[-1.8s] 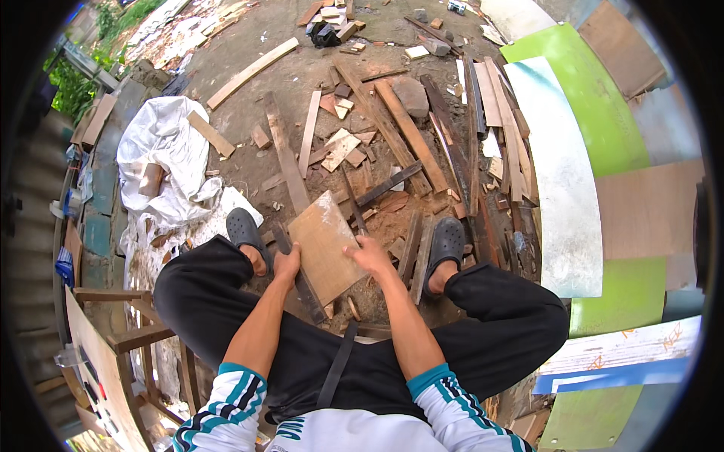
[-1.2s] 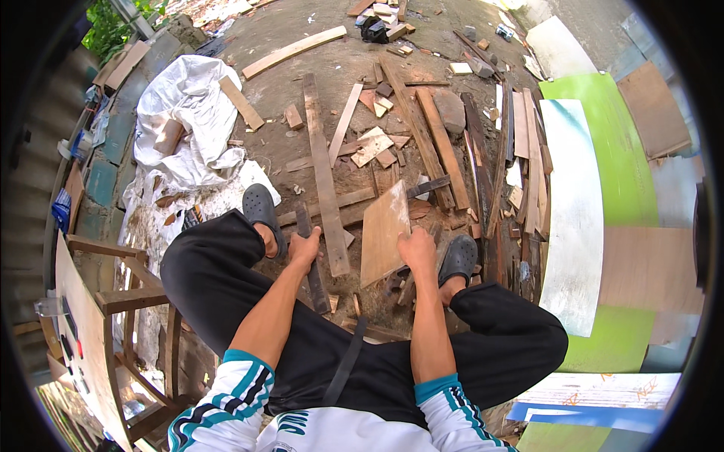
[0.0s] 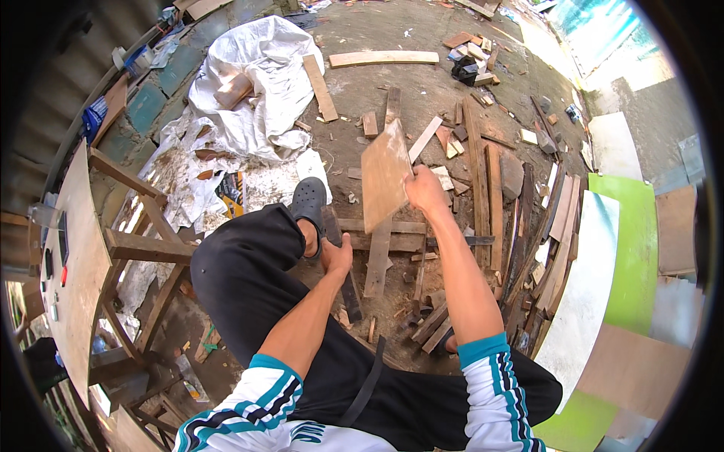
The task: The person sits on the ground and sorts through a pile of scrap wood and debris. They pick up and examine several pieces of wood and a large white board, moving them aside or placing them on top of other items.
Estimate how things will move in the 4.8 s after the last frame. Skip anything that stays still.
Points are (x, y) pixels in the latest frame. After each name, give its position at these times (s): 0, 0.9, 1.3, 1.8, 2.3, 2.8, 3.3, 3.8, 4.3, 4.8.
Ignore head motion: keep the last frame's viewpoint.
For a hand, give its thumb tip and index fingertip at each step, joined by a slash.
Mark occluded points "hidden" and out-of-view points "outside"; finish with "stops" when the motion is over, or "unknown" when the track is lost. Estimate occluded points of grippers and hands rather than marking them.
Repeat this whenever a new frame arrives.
square plywood piece: (385, 176) (337, 137) stops
dark flat wood strip: (342, 264) (355, 274) (370, 278) (366, 281) (374, 281) (360, 284) (376, 284) (386, 282) (381, 277) (384, 283)
hand saw: (421, 269) (421, 269) (421, 269) (436, 251) (434, 247) (444, 244) (444, 244) (444, 244) (431, 241) (426, 240)
dark narrow wood stick: (462, 242) (462, 242) (462, 242) (462, 242) (462, 242) (462, 240) (458, 258) (464, 241) (459, 179) (459, 179)
left hand: (346, 233)/(324, 239) (369, 248)/(352, 250) (394, 261)/(376, 260) (390, 263)/(374, 260) (395, 267)/(381, 263) (382, 268)/(367, 264) (398, 274)/(379, 264) (409, 276)/(391, 260) stops
right hand: (405, 179)/(408, 179) (435, 321)/(443, 325) (430, 309)/(450, 314) (398, 285)/(416, 285) (398, 286)/(404, 288) (455, 254)/(463, 239) (469, 256)/(470, 251) (468, 251)/(477, 253) (408, 276)/(413, 270) (387, 286)/(406, 272)

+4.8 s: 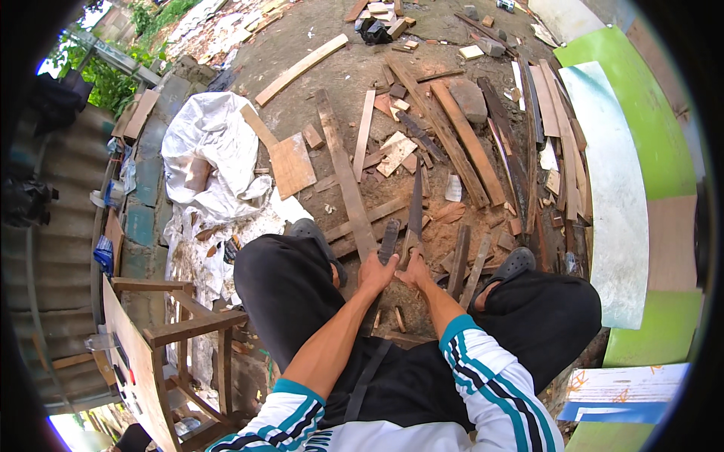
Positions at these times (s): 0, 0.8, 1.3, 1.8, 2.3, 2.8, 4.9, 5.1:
dark flat wood strip: (379, 275) (388, 267) (398, 253) (404, 261) (397, 262) (391, 264) (367, 269) (357, 256)
hand saw: (415, 211) (420, 184) (427, 184) stops
long white board: (614, 189) (614, 189) (614, 189) (614, 189) (614, 189) (619, 198) (416, 104) (420, 91)
left hand: (397, 255)/(381, 255) (409, 249)/(393, 249) (423, 247)/(410, 244) (420, 248)/(406, 246) (417, 251)/(402, 248) (414, 255)/(396, 251) (370, 246)/(359, 251) (352, 227)/(357, 239)
right hand: (400, 272)/(414, 250) (436, 215)/(444, 198) (409, 349)/(418, 330) unknown

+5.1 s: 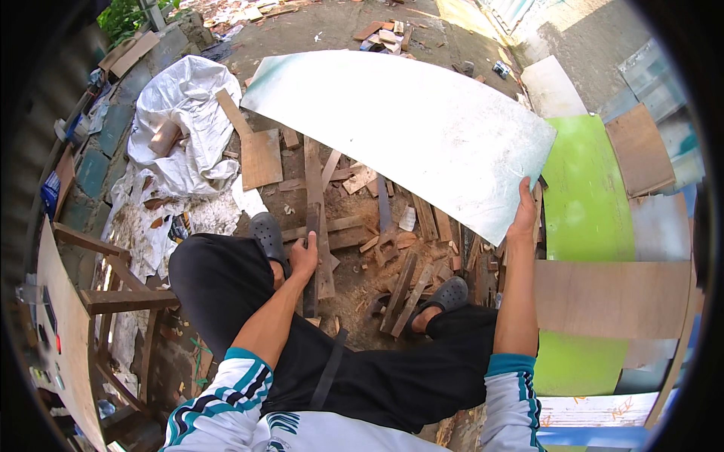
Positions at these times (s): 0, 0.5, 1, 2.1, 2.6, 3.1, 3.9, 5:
dark flat wood strip: (311, 260) (306, 258) (319, 297) (411, 242) (414, 227) (412, 236) (394, 254) (396, 260)
long white board: (405, 127) (344, 114) (296, 209) (292, 206) (277, 208) (271, 212) (277, 234) (276, 229)
left hand: (314, 231)/(313, 244) (312, 237)/(307, 245) (335, 276)/(319, 296) (379, 245)/(379, 267) (363, 248)/(359, 262) (359, 255)/(358, 267) (338, 286)/(332, 292) (342, 272)/(319, 257)
right hand: (526, 177)/(508, 170) (498, 165)/(477, 159) (402, 212)/(403, 218) (410, 244)/(411, 246) (414, 229)/(417, 231) (415, 236)/(414, 240) (395, 258)/(397, 256) (397, 266)/(399, 267)

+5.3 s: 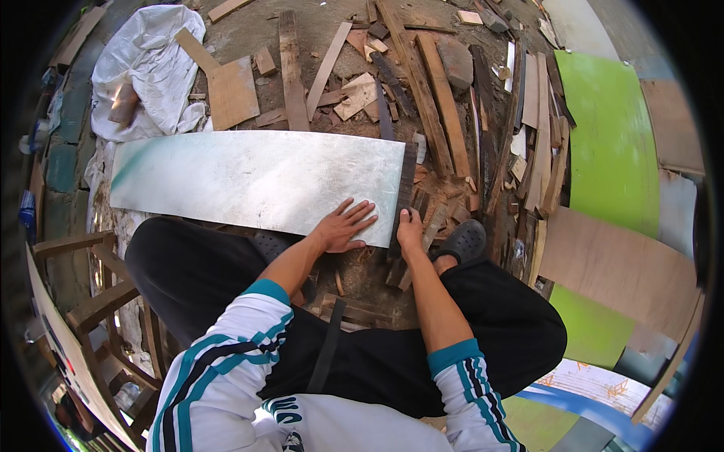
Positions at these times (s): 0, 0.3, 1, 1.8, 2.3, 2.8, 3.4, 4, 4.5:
long white board: (258, 181) (254, 182) (249, 178) (242, 181) (245, 179) (244, 181) (245, 181) (246, 180) hidden
left hand: (365, 245)/(377, 216) (292, 158)/(271, 137) (300, 192)/(276, 167) (320, 240)/(304, 207) stops
right hand: (404, 209)/(406, 207) (398, 209)/(401, 208) (394, 205)/(397, 209) (377, 237)/(396, 225) (395, 236)/(398, 231) (391, 239)/(400, 226) (390, 239)/(398, 224) (381, 236)/(398, 227) (380, 238)/(396, 231)

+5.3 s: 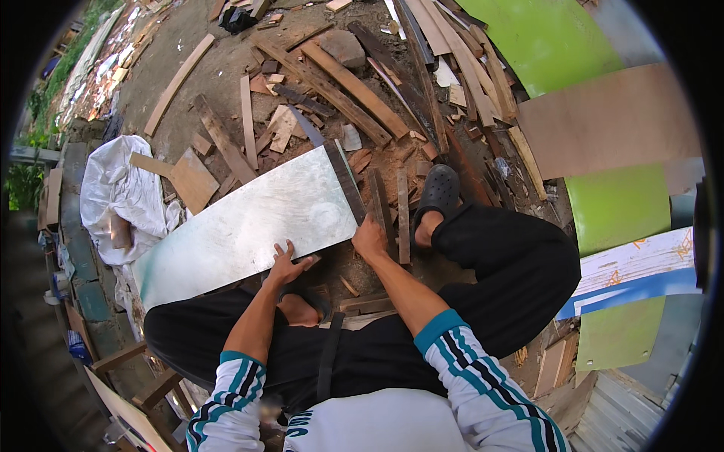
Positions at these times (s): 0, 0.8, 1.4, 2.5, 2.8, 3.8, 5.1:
dark flat wood strip: (346, 186) (350, 191) (353, 186) (357, 185) stops

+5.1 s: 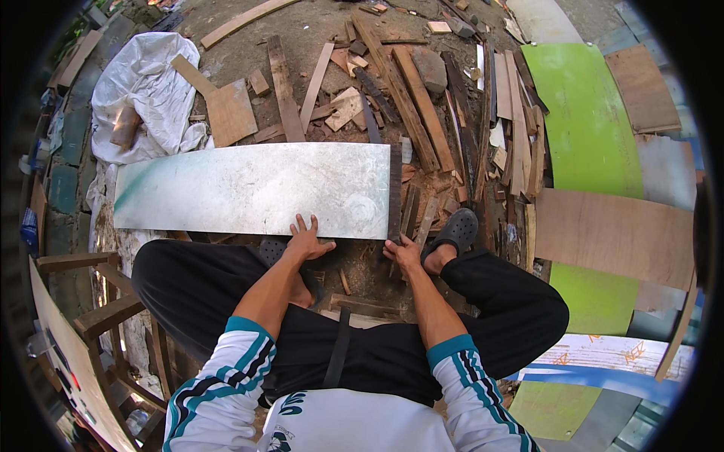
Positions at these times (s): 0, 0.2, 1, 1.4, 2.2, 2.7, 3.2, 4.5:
long white board: (252, 190) (253, 190) (253, 188) (255, 186) (250, 186) (262, 184) (276, 177) (322, 195)
left hand: (336, 247)/(312, 215) (336, 248)/(312, 215) (329, 240)/(308, 213) (291, 214)/(260, 234) (278, 203)/(291, 203) (284, 212)/(283, 230) (313, 239)/(289, 241) (379, 313)/(374, 302)
right hand: (386, 241)/(394, 233) (385, 242)/(395, 233) (383, 234)/(395, 231) (381, 232)/(395, 226) (401, 216)/(416, 213) (391, 209)/(403, 211) (408, 242)/(408, 253) (397, 269)/(424, 251)

